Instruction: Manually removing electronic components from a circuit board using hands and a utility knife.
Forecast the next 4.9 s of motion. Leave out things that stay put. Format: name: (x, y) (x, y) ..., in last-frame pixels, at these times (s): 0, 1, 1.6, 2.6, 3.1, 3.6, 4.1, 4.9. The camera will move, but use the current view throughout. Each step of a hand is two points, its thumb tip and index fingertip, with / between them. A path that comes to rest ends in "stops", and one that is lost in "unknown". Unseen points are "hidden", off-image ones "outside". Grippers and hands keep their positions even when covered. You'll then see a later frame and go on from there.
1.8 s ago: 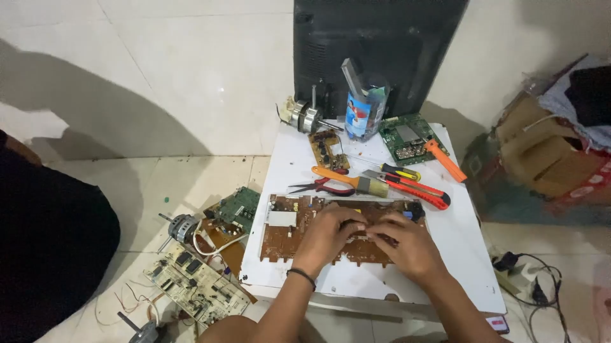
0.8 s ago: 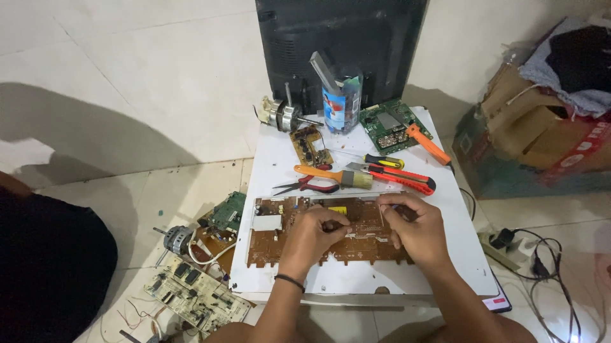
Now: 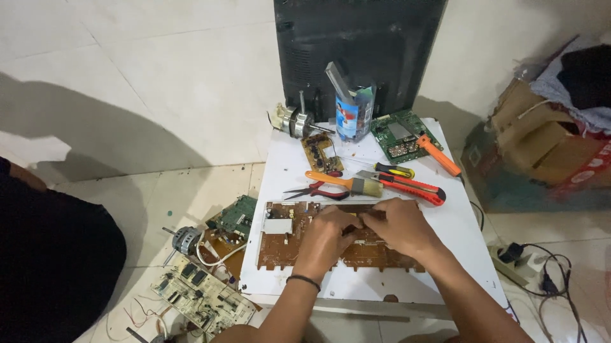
thin metal wire: (363, 217) (362, 198) (357, 223) (362, 221) (363, 225) (375, 225) (383, 223) (364, 223)
left hand: (352, 238)/(359, 224) (344, 225)/(345, 213) (348, 224)/(348, 218) (361, 228)/(355, 228) (360, 237)/(360, 229) (362, 244)/(365, 237) (361, 242)/(363, 240) (355, 240)/(356, 232)
right hand: (369, 215)/(375, 215) (365, 196)/(359, 195) (367, 234)/(361, 223) (370, 238)/(364, 218) (369, 233)/(365, 222) (381, 233)/(376, 220) (389, 226)/(383, 221) (373, 224)/(367, 222)

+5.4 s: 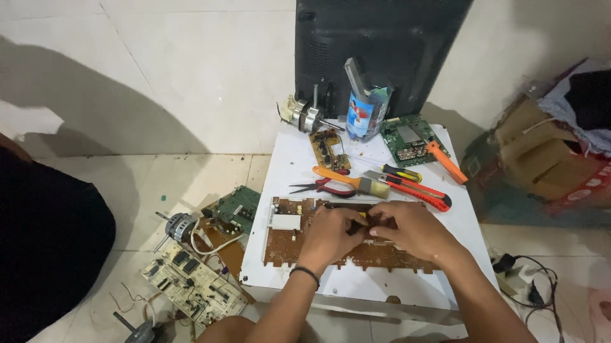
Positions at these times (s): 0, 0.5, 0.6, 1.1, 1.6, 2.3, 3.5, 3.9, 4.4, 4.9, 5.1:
thin metal wire: (369, 227) (369, 227) (370, 228) (371, 219) (371, 207) (370, 221) (375, 226) (374, 228) stops
left hand: (363, 235)/(365, 225) (364, 227)/(364, 222) (360, 228)/(365, 221) (365, 225)/(365, 219) (362, 230)/(361, 222) (355, 227)/(357, 209) (368, 234)/(371, 233) (369, 234)/(376, 232) (374, 237)/(369, 233) (356, 214)/(355, 213) (359, 217)/(361, 215)
right hand: (378, 230)/(372, 215) (375, 231)/(372, 212) (378, 229)/(371, 211) (379, 224)/(374, 216) (377, 209)/(372, 204) (378, 225)/(374, 221) (384, 228)/(375, 219) (381, 229)/(378, 223) (382, 232)/(379, 220) stops

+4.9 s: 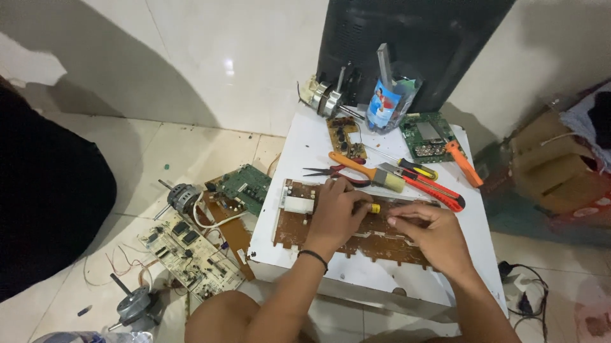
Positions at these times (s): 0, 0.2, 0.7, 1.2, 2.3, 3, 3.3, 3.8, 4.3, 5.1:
thin metal wire: (389, 220) (384, 222) (382, 220) (386, 227) (413, 223) (411, 222) (411, 223) (410, 224) (390, 223) (399, 225)
left hand: (370, 206)/(369, 204) (374, 209)/(376, 207) (373, 217)/(382, 211) (379, 230)/(382, 218) (384, 231)/(380, 219) (385, 226)/(380, 222) (383, 223)/(380, 216) (382, 223)/(376, 219) (384, 219)/(377, 215) (381, 226)/(375, 220)
right hand: (393, 223)/(389, 212) (391, 228)/(387, 217) (388, 234)/(391, 217) (392, 235)/(395, 222) (415, 229)/(418, 221) (414, 233)/(417, 220) (412, 232)/(415, 221) (413, 233)/(415, 220) (395, 232)/(399, 220) (403, 237)/(400, 217)

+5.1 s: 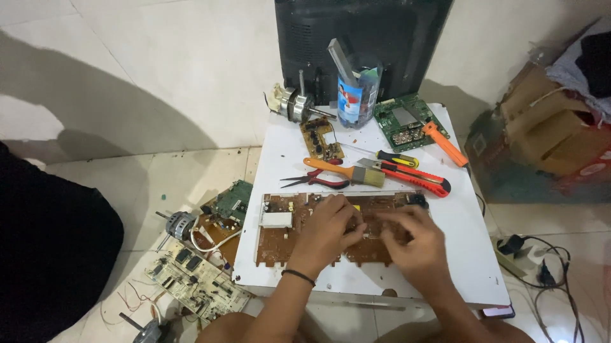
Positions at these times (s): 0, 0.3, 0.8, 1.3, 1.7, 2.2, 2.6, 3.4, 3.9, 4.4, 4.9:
thin metal wire: (380, 224) (394, 217) (368, 212) (369, 212) (362, 210) (364, 200) (364, 190) (388, 205) (367, 212) (359, 219) (361, 219)
left hand: (362, 228)/(355, 222) (362, 226)/(355, 218) (363, 222)/(357, 219) (354, 226)/(357, 215) (349, 224)/(353, 211) (352, 227)/(354, 208) (354, 228)/(355, 205) (356, 226)/(356, 217) (359, 222)/(358, 215) (350, 213)/(352, 206) (356, 215)/(357, 213)
right hand: (386, 235)/(379, 216) (397, 225)/(393, 215) (382, 215)/(371, 211) (379, 216)/(367, 211) (371, 211)/(368, 204) (369, 204)/(366, 198) (367, 192)/(366, 187) (392, 208)/(388, 202) (373, 213)/(372, 234) (367, 224)/(366, 219) (371, 225)/(365, 216)

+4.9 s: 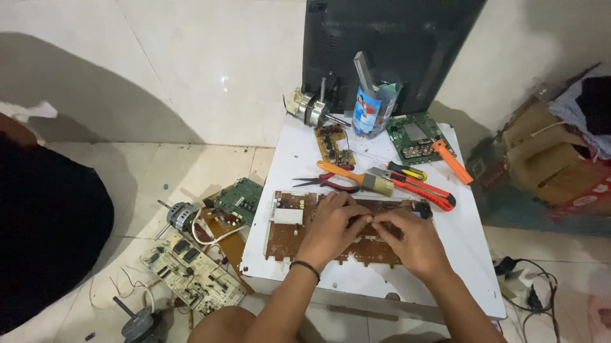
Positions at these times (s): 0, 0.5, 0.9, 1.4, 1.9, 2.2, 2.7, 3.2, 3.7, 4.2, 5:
thin metal wire: (371, 222) (374, 230) (381, 231) (404, 222) (376, 214) (372, 216) (379, 199) (372, 220) (381, 218) (374, 219) (372, 221)
left hand: (368, 217)/(368, 215) (369, 226)/(368, 220) (371, 235)/(368, 224) (373, 233)/(365, 220) (371, 233)/(366, 220) (372, 229)/(363, 214) (368, 232)/(363, 216) (358, 225)/(368, 212) (362, 222)/(364, 220) (359, 224)/(364, 220) (363, 220)/(363, 210)
right hand: (380, 229)/(374, 220) (380, 236)/(378, 231) (388, 241)/(384, 224) (409, 227)/(403, 224) (384, 216)/(381, 212) (378, 216)/(378, 213) (382, 201)/(377, 203) (377, 226)/(373, 217) (385, 224)/(385, 219) (378, 219)/(380, 248) (377, 222)/(379, 220)

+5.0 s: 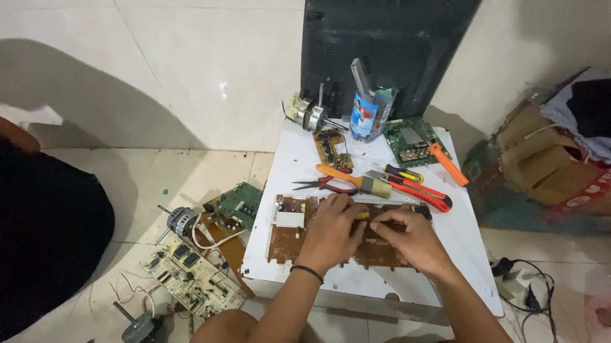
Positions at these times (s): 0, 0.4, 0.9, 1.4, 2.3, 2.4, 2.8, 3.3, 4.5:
thin metal wire: (371, 224) (370, 227) (372, 227) (391, 221) (385, 222) (381, 223) (374, 220) (371, 218) (379, 224)
left hand: (363, 223)/(363, 213) (363, 226)/(365, 225) (367, 227)/(370, 224) (374, 227)/(373, 222) (369, 231)/(366, 224) (368, 229)/(365, 222) (363, 229)/(369, 210) (363, 228)/(367, 210) (365, 228)/(369, 227)
right hand: (377, 225)/(378, 223) (377, 233)/(374, 223) (380, 233)/(374, 222) (398, 223)/(391, 217) (390, 221)/(386, 215) (388, 222)/(385, 218) (383, 219)/(380, 214) (374, 220)/(374, 214) (383, 231)/(383, 223)

